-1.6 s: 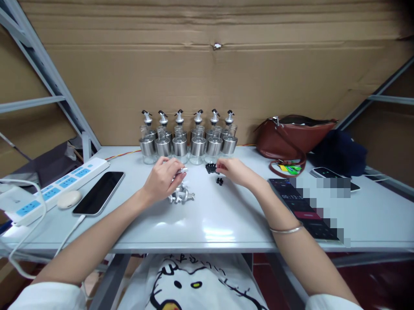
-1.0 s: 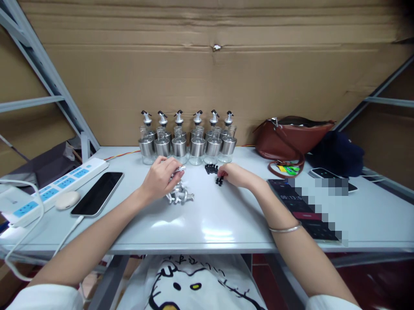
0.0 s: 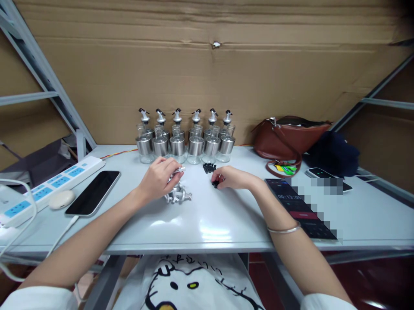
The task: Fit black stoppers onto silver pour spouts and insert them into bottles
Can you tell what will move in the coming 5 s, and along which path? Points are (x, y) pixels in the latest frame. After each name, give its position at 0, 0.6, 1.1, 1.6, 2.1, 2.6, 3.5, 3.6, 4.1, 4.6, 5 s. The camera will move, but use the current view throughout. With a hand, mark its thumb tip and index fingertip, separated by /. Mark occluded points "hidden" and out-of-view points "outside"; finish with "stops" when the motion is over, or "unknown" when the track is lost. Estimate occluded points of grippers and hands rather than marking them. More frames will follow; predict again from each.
silver pour spout: (178, 171) (178, 171) (183, 179) (181, 180) (176, 177) (177, 181) (185, 190) (183, 197) (177, 209) (177, 207) (177, 205)
round black stopper: hidden hidden hidden hidden (175, 170) (172, 182) (161, 174) (160, 173) (154, 169) stops
left hand: (181, 172)/(182, 173) (181, 172)/(181, 173) (190, 182)/(185, 174) (179, 177)/(184, 170) (172, 161)/(176, 164) (166, 171)/(172, 178) (159, 170)/(159, 170) (159, 168)/(160, 168) (185, 194)/(178, 176) (183, 203)/(180, 178) (153, 128)/(147, 122)
right hand: (220, 187)/(212, 184) (219, 191)/(210, 186) (185, 185)/(186, 181) (180, 184)/(186, 193) (181, 182)/(182, 183) (181, 175)/(186, 192) (190, 187)/(187, 190) (187, 194)/(185, 197) (182, 200)/(185, 198) (185, 209)/(189, 204) (182, 212)/(191, 210)

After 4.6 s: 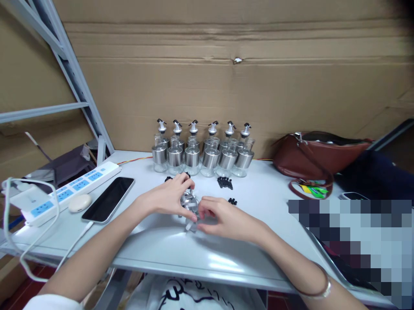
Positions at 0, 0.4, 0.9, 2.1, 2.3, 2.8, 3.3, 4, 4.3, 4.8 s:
glass bottle with steel sleeve: (163, 146) (163, 146) (162, 144) (211, 205) (231, 228) (227, 230) (227, 235) (225, 243) (226, 246) (229, 247)
silver pour spout: (162, 127) (162, 127) (162, 127) (219, 157) (239, 199) (235, 198) (234, 202) (232, 209) stops
left hand: (197, 220)/(194, 192) (171, 139)/(165, 132) (160, 130)/(161, 128) (226, 164)/(220, 165) (248, 208)/(240, 194) (245, 213)/(242, 197) (237, 215)/(243, 209) (237, 224)/(239, 219) (238, 226)/(235, 238) (238, 232)/(237, 239)
right hand: (199, 228)/(203, 223) (196, 230)/(206, 230) (194, 228)/(200, 227) (256, 189)/(237, 174) (258, 202)/(230, 180) (248, 208)/(221, 185) (245, 218)/(216, 195) (247, 229)/(218, 204) (251, 232)/(218, 209) (251, 232)/(215, 213)

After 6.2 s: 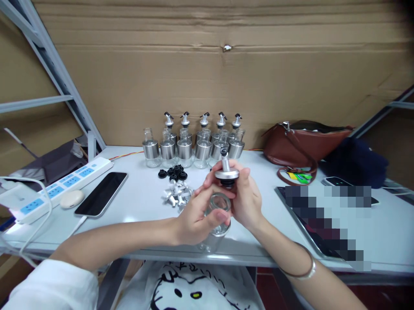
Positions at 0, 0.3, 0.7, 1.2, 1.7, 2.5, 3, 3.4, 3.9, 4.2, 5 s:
glass bottle with steel sleeve: (215, 223) (215, 219) (129, 135) (146, 144) (153, 140) stops
silver pour spout: (226, 171) (246, 155) (252, 149) (249, 152) (243, 156) (199, 181) (199, 187) (197, 191) (201, 209) (206, 222) (198, 200)
round black stopper: (227, 182) (243, 165) (249, 158) (247, 162) (240, 165) (210, 186) (194, 198) (191, 201) (196, 216) (200, 229) hidden
black spout lever: hidden hidden hidden hidden hidden (195, 170) (204, 181) (202, 185) (208, 194) (214, 212) (222, 182)
small black spout cap: (224, 152) (250, 137) (258, 132) (256, 135) (248, 138) (192, 170) hidden hidden hidden hidden (201, 189)
left hand: (225, 213)/(233, 203) (224, 207)/(231, 198) (112, 75)/(118, 93) (139, 116)/(140, 121) (152, 127)/(149, 129) (204, 197)/(200, 187) (194, 201)/(204, 191) (203, 199)/(200, 198) (213, 215)/(195, 213) (218, 235)/(199, 227) (204, 209)/(190, 211)
right hand: (245, 168)/(215, 173) (264, 154)/(235, 154) (271, 149)/(242, 149) (267, 152)/(239, 151) (258, 156)/(234, 154) (198, 189)/(193, 185) (201, 190)/(195, 171) (198, 197)/(193, 177) (202, 208)/(208, 196) (207, 226)/(216, 211) (232, 169)/(231, 170)

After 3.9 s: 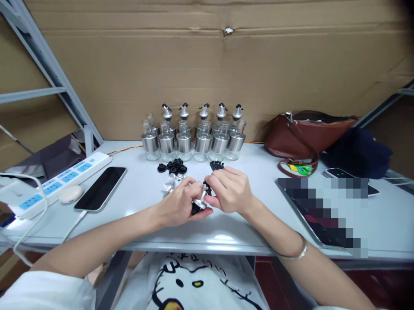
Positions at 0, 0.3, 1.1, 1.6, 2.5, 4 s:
silver pour spout: (201, 201) (206, 214) (198, 193) stops
round black stopper: (196, 208) (200, 222) hidden hidden hidden hidden
black spout lever: (208, 187) (214, 205) (222, 175) (224, 166) (220, 168) (222, 172)
left hand: (213, 207)/(195, 206) (219, 227)/(199, 220) (204, 202)/(190, 204) stops
right hand: (202, 201)/(208, 189) (207, 218)/(216, 203) (232, 162)/(231, 163) (232, 171)/(226, 169) (223, 171)/(216, 169) (229, 168)/(217, 173)

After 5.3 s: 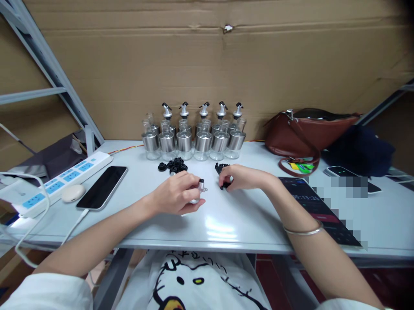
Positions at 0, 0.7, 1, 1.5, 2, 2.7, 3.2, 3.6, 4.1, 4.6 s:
silver pour spout: (199, 189) (199, 190) (198, 190) (198, 184) (194, 175) (193, 176) (183, 169) stops
round black stopper: hidden hidden hidden hidden (186, 179) (184, 176) (182, 175) stops
small black spout cap: (201, 181) (202, 181) (202, 179) (204, 176) hidden hidden hidden hidden (229, 181) (227, 184)
left hand: (203, 200)/(194, 200) (203, 199)/(195, 200) (202, 198)/(194, 199) (200, 195)/(193, 189) (195, 167)/(194, 173) (201, 175)/(197, 174) (188, 160)/(184, 163) stops
right hand: (231, 190)/(221, 189) (228, 188)/(223, 191) (222, 185)/(220, 183) (206, 179)/(197, 175) (201, 173)/(202, 176) (201, 168)/(205, 181) (214, 158)/(222, 160) (225, 172)/(221, 176) (237, 179)/(226, 182) (234, 191)/(223, 185)

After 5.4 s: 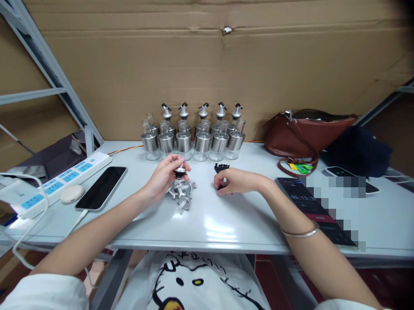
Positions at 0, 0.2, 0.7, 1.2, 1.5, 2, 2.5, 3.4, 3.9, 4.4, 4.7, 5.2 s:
silver pour spout: (180, 169) (180, 169) (181, 169) (181, 170) (182, 171) (191, 187) (194, 190) (195, 182) (217, 154) (210, 155) (201, 166) (195, 193)
round black stopper: (180, 175) (180, 175) (180, 175) (179, 176) (180, 177) (184, 182) (188, 189) (187, 182) (166, 156) (165, 169) (165, 170) hidden
left hand: (186, 159)/(181, 162) (186, 159)/(181, 163) (185, 159)/(181, 163) (186, 160)/(182, 163) (189, 164)/(185, 165) (196, 192)/(200, 175) (198, 202)/(186, 190) (195, 168)/(178, 188) (167, 158)/(169, 154) (160, 170)/(166, 171) (161, 171)/(168, 172) (193, 196)/(194, 168)
right hand: (220, 195)/(218, 193) (225, 193)/(221, 193) (226, 193)/(224, 193) (224, 183)/(225, 188) (214, 168)/(219, 178) (192, 188)/(200, 195) (194, 186)/(207, 204) (199, 185)/(201, 183) (227, 158)/(213, 150) (217, 161)/(210, 154) (209, 166)/(202, 164) (203, 188)/(195, 192)

